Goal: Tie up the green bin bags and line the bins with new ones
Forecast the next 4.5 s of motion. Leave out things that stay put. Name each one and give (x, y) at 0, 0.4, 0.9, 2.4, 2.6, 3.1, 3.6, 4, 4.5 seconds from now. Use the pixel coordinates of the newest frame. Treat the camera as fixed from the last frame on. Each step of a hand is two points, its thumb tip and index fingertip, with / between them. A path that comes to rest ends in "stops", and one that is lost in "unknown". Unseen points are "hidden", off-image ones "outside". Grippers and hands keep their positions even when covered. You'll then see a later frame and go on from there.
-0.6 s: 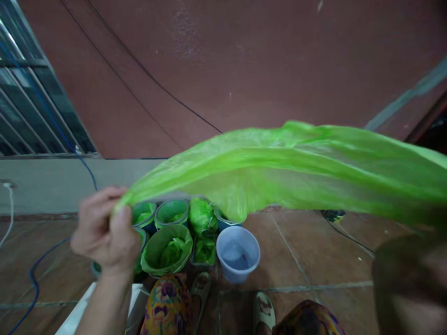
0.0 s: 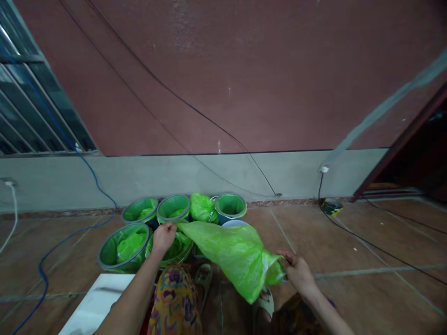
green plastic bin bag: (236, 255) (244, 222) (246, 214) (265, 224) (266, 221) (263, 226) (248, 230) (253, 224) (249, 192)
left hand: (175, 227)/(175, 235) (187, 225)/(186, 231) (178, 208)/(180, 209) (215, 217)/(220, 208) (212, 217)/(215, 209) (221, 212)/(223, 210) (217, 217)/(220, 211) (205, 231)/(209, 224) (178, 205)/(183, 196)
right hand: (280, 259)/(275, 254) (289, 228)/(285, 229) (301, 221)/(300, 220) (295, 251)/(301, 252) (305, 250)/(311, 253) (279, 246)/(279, 241) (273, 211)/(271, 212) (312, 214)/(306, 209) (325, 244)/(315, 235)

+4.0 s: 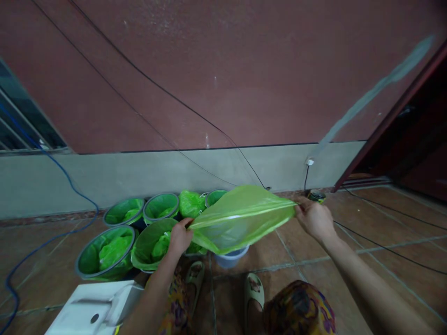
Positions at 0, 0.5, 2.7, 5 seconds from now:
green plastic bin bag: (241, 220) (234, 188) (225, 267) (213, 227)
left hand: (192, 230)/(196, 222) (156, 207)/(162, 196) (173, 245)/(179, 243) (197, 206)/(194, 206)
right hand: (297, 207)/(292, 202) (309, 237)/(300, 228) unknown

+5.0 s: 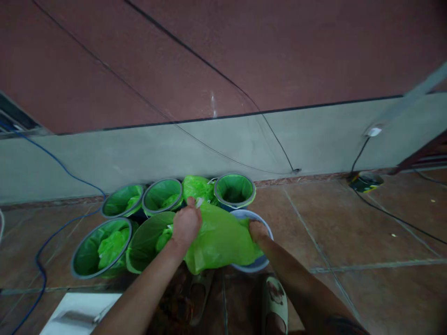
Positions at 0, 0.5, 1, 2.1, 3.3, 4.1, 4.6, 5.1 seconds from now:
green plastic bin bag: (220, 240) (245, 243) (248, 238) (250, 240) (255, 245) (247, 235) stops
left hand: (196, 208)/(193, 206) (246, 222)/(243, 225) (238, 233)/(243, 234) (248, 234)/(244, 233) (231, 227)/(234, 221) (223, 218)/(224, 221) (218, 223)/(220, 229) (222, 247)/(219, 245)

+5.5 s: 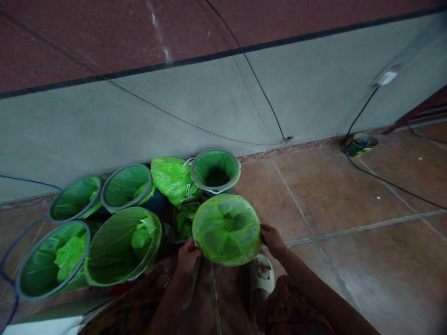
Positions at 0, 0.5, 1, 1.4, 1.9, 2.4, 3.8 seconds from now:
green plastic bin bag: (226, 229) (226, 229) (226, 229) (225, 228) (226, 229) (230, 228) (245, 224)
light blue plastic bin: (226, 232) (226, 233) (226, 233) (225, 231) (226, 231) (230, 230) (244, 226)
left hand: (201, 253)/(202, 243) (202, 256)/(203, 247) (203, 256)/(202, 251) (201, 249)/(203, 245) (197, 213)/(195, 210) (212, 210)/(205, 196) (218, 205)/(218, 204)
right hand: (258, 232)/(254, 230) (261, 243)/(256, 240) (249, 260)/(250, 251) (247, 259)/(251, 255) (253, 221)/(252, 219) (256, 203)/(258, 200) (244, 189)/(242, 191)

